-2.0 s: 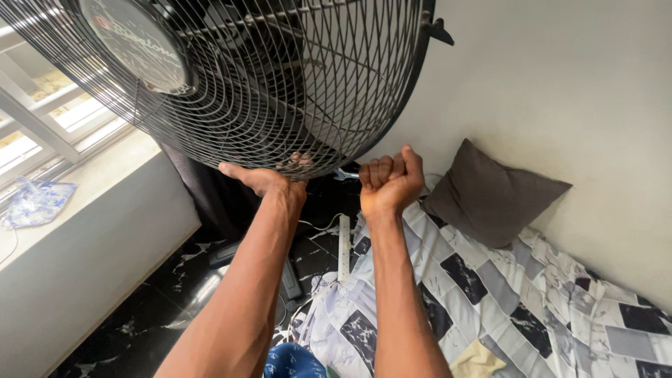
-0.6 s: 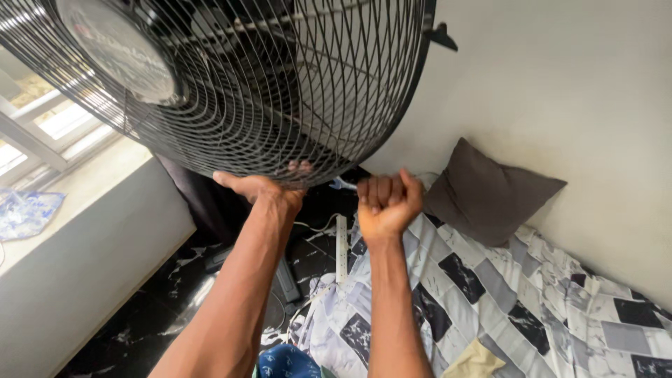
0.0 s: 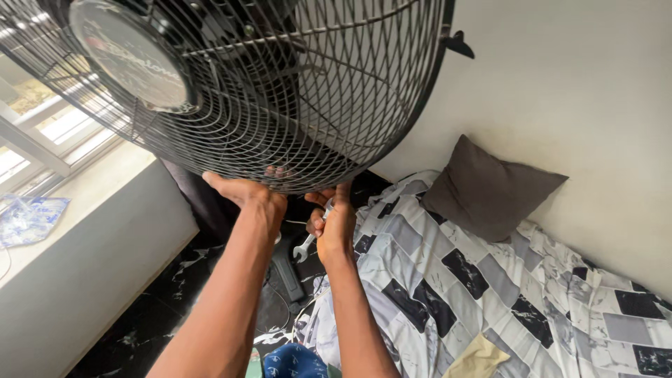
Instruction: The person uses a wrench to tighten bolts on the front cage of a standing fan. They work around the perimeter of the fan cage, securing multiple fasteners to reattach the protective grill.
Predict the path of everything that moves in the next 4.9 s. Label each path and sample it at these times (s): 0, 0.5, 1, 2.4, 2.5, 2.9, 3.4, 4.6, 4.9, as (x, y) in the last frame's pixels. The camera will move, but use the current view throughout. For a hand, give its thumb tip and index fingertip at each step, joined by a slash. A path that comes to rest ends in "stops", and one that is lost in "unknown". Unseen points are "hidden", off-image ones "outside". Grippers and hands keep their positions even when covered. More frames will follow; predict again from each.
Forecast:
silver open-ended wrench: (313, 233) (307, 218) (317, 213) (200, 196) (199, 191) (206, 168) (214, 154) (233, 175) (221, 175)
black standing fan with wire cage: (231, 68) (224, 56) (225, 54) (171, 100) stops
left hand: (204, 175)/(241, 150) (183, 164)/(236, 146) (186, 163)/(242, 163) (178, 172)/(194, 170) (181, 170)/(197, 166) (184, 149)/(200, 134) (177, 137)/(195, 134) (179, 141)/(199, 142) (179, 141)/(198, 143)
right hand: (350, 177)/(323, 190) (343, 170)/(321, 187) (339, 182)/(321, 188) (184, 196)/(195, 198) (198, 196)/(206, 195) (209, 169)/(213, 165) (209, 159)/(217, 152) (222, 176)/(235, 167) (210, 177)/(225, 166)

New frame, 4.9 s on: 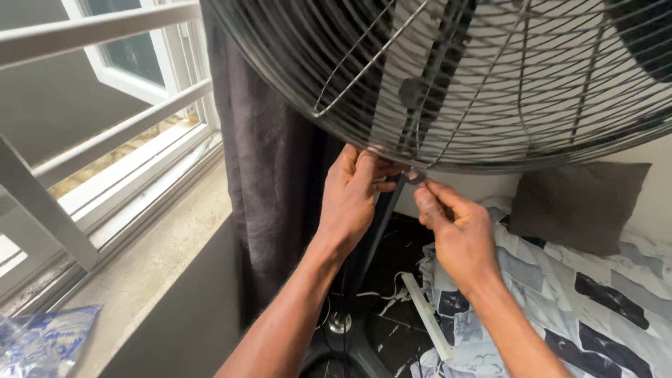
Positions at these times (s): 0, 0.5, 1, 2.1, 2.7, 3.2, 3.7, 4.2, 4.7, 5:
silver open-ended wrench: (426, 190) (414, 194) (419, 191) (415, 187) (412, 187) (395, 190) (381, 209) (360, 189) (337, 218) (370, 223)
black standing fan with wire cage: (462, 42) (462, 42) (462, 42) (462, 42) (462, 42) (462, 42) (462, 42) (461, 14) (467, 13) (461, 5)
left hand: (371, 145)/(389, 147) (370, 146)/(387, 153) (376, 148)/(394, 153) (370, 136)/(368, 138) (368, 139)/(370, 133) (369, 150)/(367, 141) (360, 159)/(358, 144) (341, 88)/(321, 110) (351, 100)/(329, 132) (353, 101)/(329, 134)
right hand: (419, 194)/(416, 180) (408, 197)/(414, 182) (414, 189)/(406, 183) (410, 186)/(400, 183) (406, 184)/(399, 180) (396, 177)/(377, 194) (417, 174)/(383, 183) (398, 172)/(355, 164) (364, 180)/(345, 183) (371, 194)/(372, 182)

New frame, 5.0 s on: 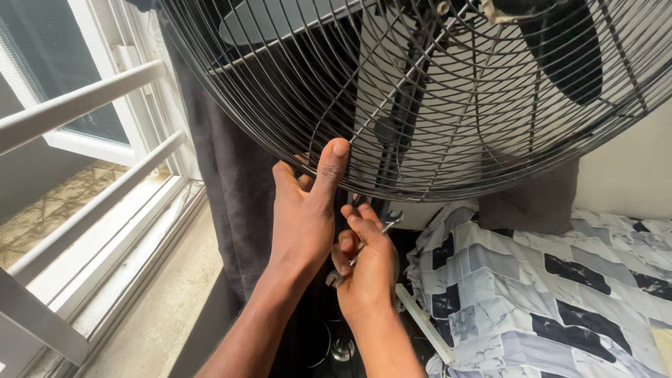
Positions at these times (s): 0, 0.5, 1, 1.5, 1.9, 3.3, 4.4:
silver open-ended wrench: (363, 248) (357, 256) (378, 264) (368, 267) (466, 263) (608, 242) (620, 163)
black standing fan with wire cage: (420, 53) (421, 49) (407, 69) (425, 62) (428, 44) outside outside
left hand: (340, 147)/(316, 174) (337, 154)/(323, 169) (326, 160)/(318, 172) (370, 178)/(333, 174) (358, 175)/(342, 169) (470, 172)/(446, 166) (497, 169)/(483, 142)
right hand: (360, 221)/(358, 208) (357, 198)/(344, 212) (365, 212)/(356, 208) (355, 212)/(349, 209) (460, 205)/(451, 203) (574, 172)/(564, 167) (619, 151)/(586, 145)

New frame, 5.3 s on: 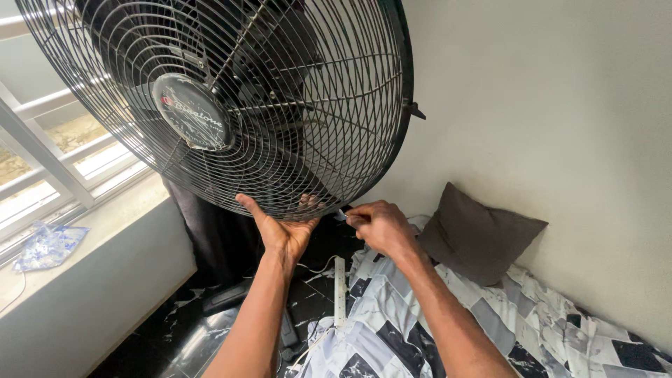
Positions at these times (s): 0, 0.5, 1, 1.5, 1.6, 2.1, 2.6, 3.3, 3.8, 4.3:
silver open-ended wrench: (352, 218) (346, 218) (341, 231) (355, 230) (359, 222) (352, 216) (344, 216) (340, 217) (364, 237) (360, 219)
black standing fan with wire cage: (242, 92) (236, 104) (235, 104) (237, 107) (239, 106) (242, 106) (239, 107) (235, 96) (233, 94) (241, 99)
left hand: (237, 201)/(288, 185) (238, 206)/(289, 186) (239, 204)/(288, 185) (239, 204)/(291, 190) (238, 204)/(285, 199) (231, 196)/(270, 189) (232, 201)/(276, 191) stops
right hand: (351, 221)/(350, 216) (353, 225)/(349, 221) (339, 225)/(329, 237) (356, 233)/(352, 226) (362, 224)/(358, 219) (354, 218)/(349, 216) (344, 219)/(339, 217) (338, 219)/(338, 221) (357, 230)/(353, 221) (363, 221)/(362, 216)

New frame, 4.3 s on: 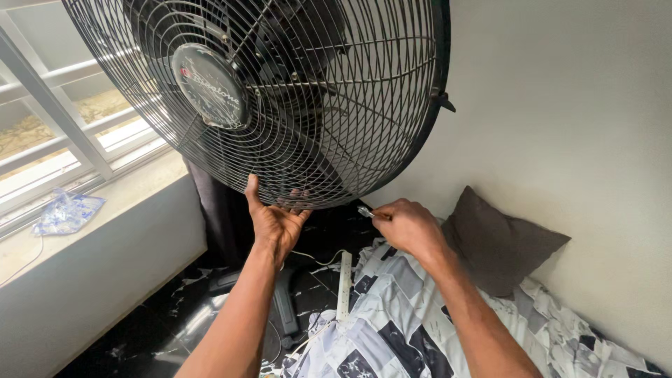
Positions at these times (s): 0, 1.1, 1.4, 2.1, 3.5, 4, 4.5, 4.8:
silver open-ended wrench: (374, 215) (367, 204) (363, 203) (358, 208) (363, 209) (372, 214) stops
black standing fan with wire cage: (265, 79) (270, 73) (267, 76) (261, 78) (269, 81) (276, 84) (278, 97) (278, 97)
left hand: (250, 179)/(292, 180) (254, 176)/(278, 179) (253, 177)/(279, 177) (248, 177)/(284, 175) (250, 178)/(292, 180) (253, 188)/(290, 189) (358, 198)/(367, 214) (356, 199)/(365, 214)
right hand: (377, 218)/(376, 212) (372, 205)/(373, 203) (368, 204)/(369, 200) (358, 212)/(357, 210) (368, 211)/(364, 207) (361, 207)/(359, 224) (367, 214)/(373, 224) (382, 208)/(387, 219)

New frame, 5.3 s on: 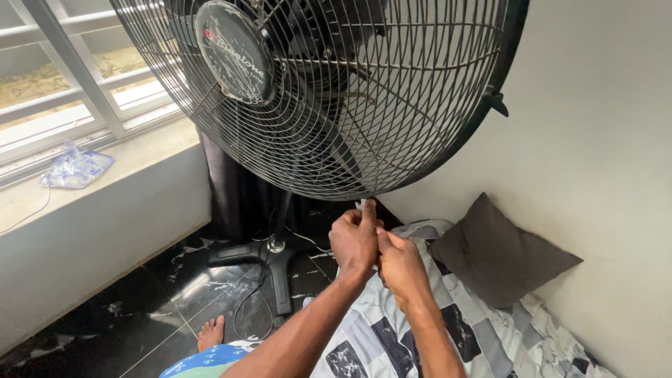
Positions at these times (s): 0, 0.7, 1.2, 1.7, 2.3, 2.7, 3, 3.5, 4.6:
silver open-ended wrench: (374, 222) (360, 222) (369, 225) (392, 224) (393, 220) (386, 220) (396, 225) (392, 218) (384, 207)
left hand: (369, 200)/(372, 220) (359, 200)/(376, 202) (360, 205)/(374, 204) (373, 200)/(381, 207) (370, 197)/(381, 206) (365, 199)/(376, 204) (374, 203)/(383, 209) (377, 200)/(372, 207) (368, 206)/(376, 203)
right hand: (381, 228)/(371, 250) (365, 225)/(361, 229) (367, 236)/(368, 237) (393, 227)/(391, 221) (402, 216)/(398, 231) (389, 216)/(389, 234) (391, 229)/(392, 242) (399, 219)/(390, 228) (394, 209)/(397, 204)

